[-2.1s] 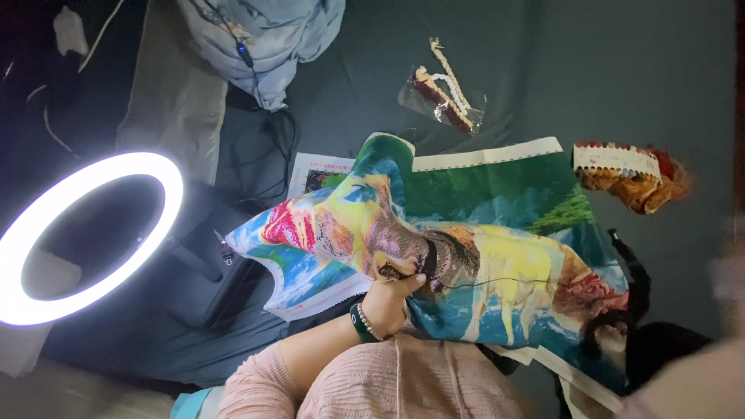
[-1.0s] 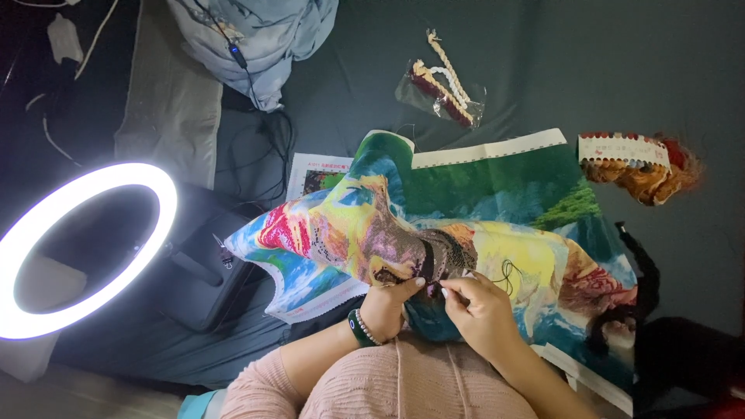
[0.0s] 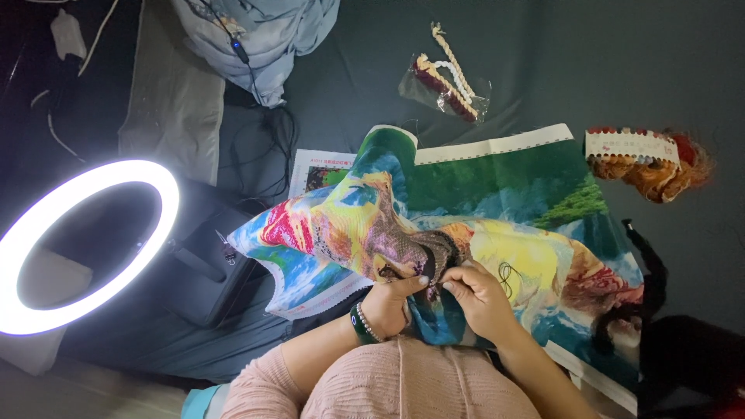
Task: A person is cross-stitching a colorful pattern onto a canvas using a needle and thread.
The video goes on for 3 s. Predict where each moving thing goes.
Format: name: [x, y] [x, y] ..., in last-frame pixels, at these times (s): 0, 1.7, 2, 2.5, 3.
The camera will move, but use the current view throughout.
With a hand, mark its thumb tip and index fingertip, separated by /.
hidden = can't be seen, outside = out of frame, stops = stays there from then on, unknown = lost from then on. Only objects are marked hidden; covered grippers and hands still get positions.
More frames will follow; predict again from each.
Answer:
left hand: [433, 282]/[422, 255] [425, 286]/[422, 265] [424, 278]/[409, 274] [427, 281]/[426, 266] [425, 279]/[417, 278]
right hand: [446, 282]/[443, 281] [692, 151]/[686, 165] [461, 292]/[451, 279] [452, 295]/[442, 280] [447, 289]/[441, 283]

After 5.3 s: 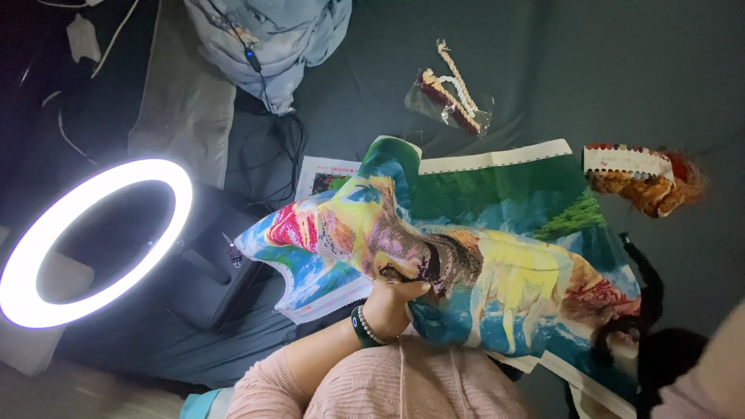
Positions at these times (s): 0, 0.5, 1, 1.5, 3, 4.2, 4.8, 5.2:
needle with dark thread: hidden [444, 286] [445, 285] [443, 286] [429, 295] [429, 296] [424, 298] hidden
left hand: [433, 289]/[433, 267] [431, 283]/[431, 277] [433, 285]/[439, 275] [433, 289]/[439, 278] [432, 275]/[421, 286] [430, 286]/[434, 288] [433, 276]/[407, 290] [418, 284]/[416, 271]
right hand: [690, 134]/[680, 107] [455, 306]/[451, 291] [457, 300]/[451, 286] [456, 298]/[449, 285] [428, 298]/[439, 305] [435, 297]/[443, 305] [430, 302]/[443, 300] [432, 293]/[448, 262]

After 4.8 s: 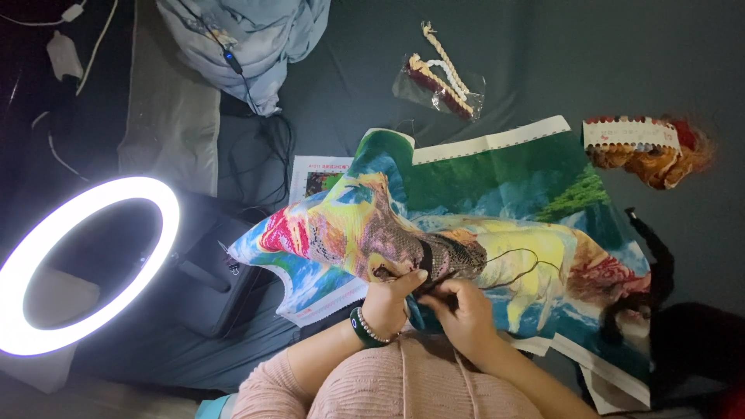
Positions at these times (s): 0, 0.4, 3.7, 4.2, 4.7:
left hand: [425, 270]/[399, 287] [412, 279]/[408, 266] [270, 359]/[252, 344] [284, 332]/[294, 325] [355, 347]/[370, 333]
right hand: [425, 296]/[439, 293] [426, 287]/[439, 255] unknown

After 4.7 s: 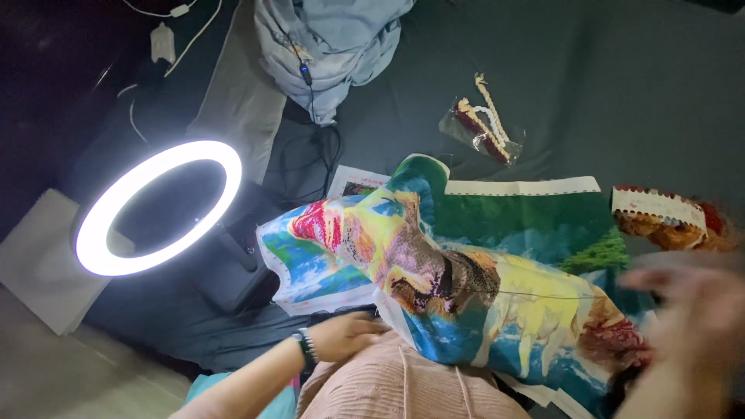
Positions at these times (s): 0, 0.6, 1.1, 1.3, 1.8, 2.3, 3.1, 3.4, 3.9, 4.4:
needle with dark thread: hidden [444, 321] [448, 310] [455, 326] [442, 308] [482, 302] [458, 297] stops
left hand: [367, 344]/[382, 335] [439, 272]/[436, 262] [424, 299]/[427, 280] [432, 293]/[421, 293] [442, 290]/[438, 286] [447, 287]/[440, 282] [448, 286]/[438, 288] [447, 286]/[434, 290] [448, 287]/[426, 293] [449, 284]/[444, 279]

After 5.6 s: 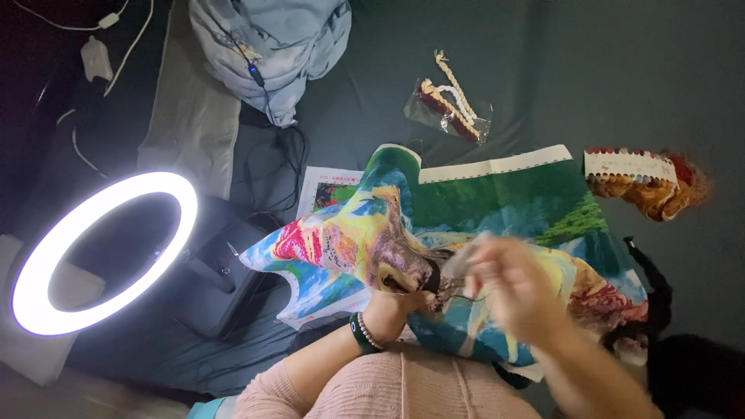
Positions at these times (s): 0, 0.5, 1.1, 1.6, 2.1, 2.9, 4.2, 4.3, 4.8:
needle with dark thread: [468, 263] [464, 269] [461, 276] [444, 290] [444, 286] [444, 288] hidden hidden [442, 284]
left hand: [427, 302]/[431, 286] [427, 286]/[423, 282] [416, 294]/[429, 282] [418, 297]/[432, 281] [418, 296]/[431, 279] [435, 279]/[434, 272] [414, 294]/[420, 275] [412, 297]/[423, 285] [412, 295]/[423, 287]

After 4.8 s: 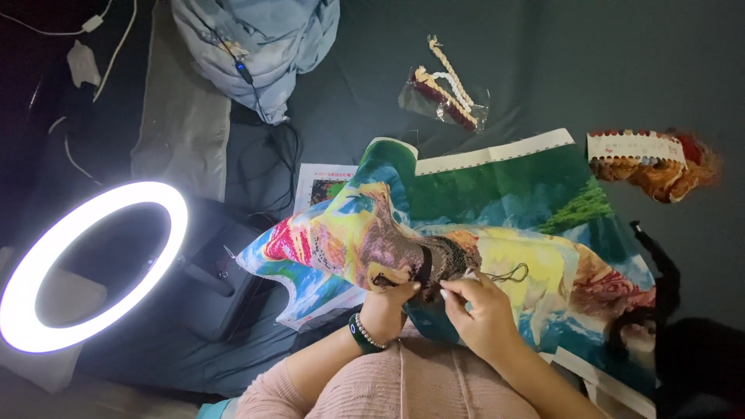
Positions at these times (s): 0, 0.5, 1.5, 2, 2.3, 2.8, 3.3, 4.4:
needle with dark thread: [438, 283] [437, 285] [438, 286] [436, 285] [436, 285] [438, 287] [436, 287] [416, 267]
left hand: [409, 293]/[420, 284] [413, 290]/[415, 286] [426, 281]/[420, 273] [425, 281]/[420, 268] [424, 281]/[413, 279] [424, 280]/[410, 280] [425, 281]/[412, 283] [419, 283]/[411, 282]
right hand: [445, 295]/[441, 282] [446, 295]/[442, 285] [450, 289]/[442, 286] [447, 287]/[440, 286] [447, 288]/[440, 285] [447, 287]/[441, 286] [447, 287]/[440, 287] [419, 275]/[418, 277]

